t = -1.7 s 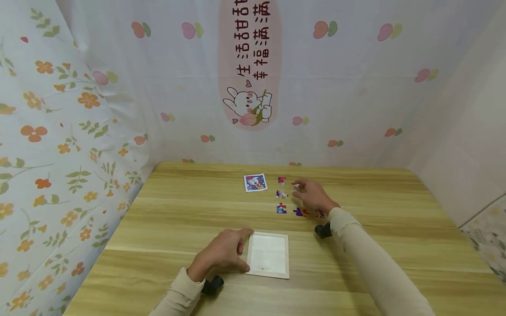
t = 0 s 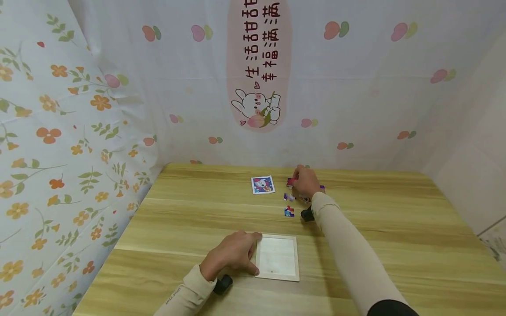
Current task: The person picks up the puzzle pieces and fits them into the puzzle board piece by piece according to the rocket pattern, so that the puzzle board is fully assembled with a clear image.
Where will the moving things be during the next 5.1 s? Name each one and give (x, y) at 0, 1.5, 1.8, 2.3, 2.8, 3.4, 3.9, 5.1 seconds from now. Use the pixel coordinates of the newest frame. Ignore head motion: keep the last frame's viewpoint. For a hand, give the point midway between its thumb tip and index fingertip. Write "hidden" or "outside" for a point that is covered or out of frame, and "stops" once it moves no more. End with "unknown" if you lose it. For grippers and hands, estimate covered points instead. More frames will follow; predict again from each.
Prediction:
red and purple corner puzzle piece: (290, 182) (271, 234) (268, 241) stops
left hand: (260, 265) (263, 255) stops
right hand: (297, 180) (277, 231) (274, 238) (272, 239) (272, 240) (271, 246) (269, 244) (300, 199)

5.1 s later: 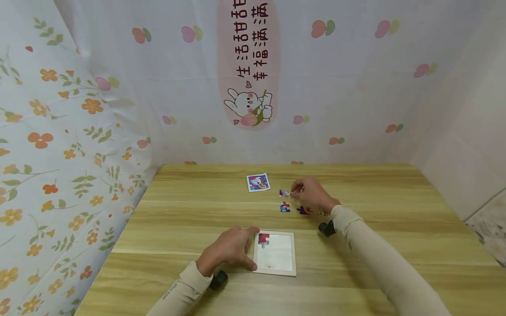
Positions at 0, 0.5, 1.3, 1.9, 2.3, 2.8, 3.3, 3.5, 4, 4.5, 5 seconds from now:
purple, white and red edge puzzle piece: hidden (300, 183) (300, 182) (297, 188) (293, 200) (285, 217) (277, 232) (275, 235) stops
right hand: (294, 195) (307, 185) (307, 183) (305, 187) (299, 197) (292, 215) (284, 228) (281, 231) (279, 234) (277, 240) (276, 239)

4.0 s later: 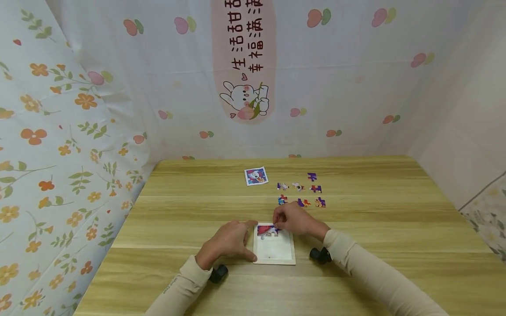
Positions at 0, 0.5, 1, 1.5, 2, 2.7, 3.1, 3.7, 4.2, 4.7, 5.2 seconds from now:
dark purple corner puzzle piece: (311, 176) (311, 176) (311, 176) (311, 176) (312, 176) (313, 176) (313, 176) (312, 172) (307, 186) (293, 205) (286, 221)
right hand: (277, 227) (275, 233) (274, 232) (286, 209) (306, 188) (317, 177) (319, 179) (319, 172) (312, 182) (299, 202) (292, 218)

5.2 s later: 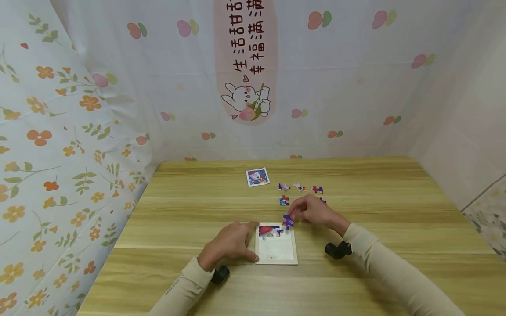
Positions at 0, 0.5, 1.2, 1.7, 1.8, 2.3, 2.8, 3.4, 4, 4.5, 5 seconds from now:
white and lavender edge puzzle piece: (284, 187) (284, 187) (284, 187) (284, 187) (284, 187) (284, 187) (284, 187) (284, 187) (283, 186) (281, 191) (275, 214)
right hand: (293, 218) (291, 227) (286, 235) (285, 235) (285, 234) (286, 234) (285, 227) (288, 188) (289, 189) (288, 191) (283, 213)

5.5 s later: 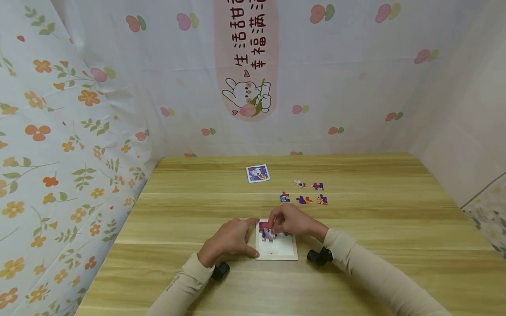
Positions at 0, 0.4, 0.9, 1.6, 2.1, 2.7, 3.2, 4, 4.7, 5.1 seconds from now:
right hand: (274, 232) (272, 235) (269, 235) (267, 242) (266, 241) (273, 233) (296, 203) (305, 187) stops

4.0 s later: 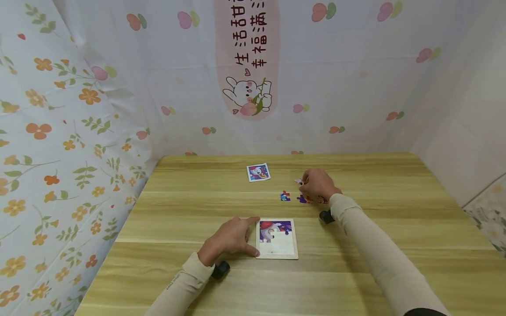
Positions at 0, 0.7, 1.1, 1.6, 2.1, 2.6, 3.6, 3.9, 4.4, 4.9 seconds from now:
white and orange center puzzle piece: (300, 182) (300, 181) (300, 182) (300, 186) (295, 196) (282, 215) (279, 234) (277, 236) stops
right hand: (305, 186) (306, 183) (304, 184) (304, 184) (298, 193) (285, 210) (281, 230) (281, 231) (281, 233) (278, 238)

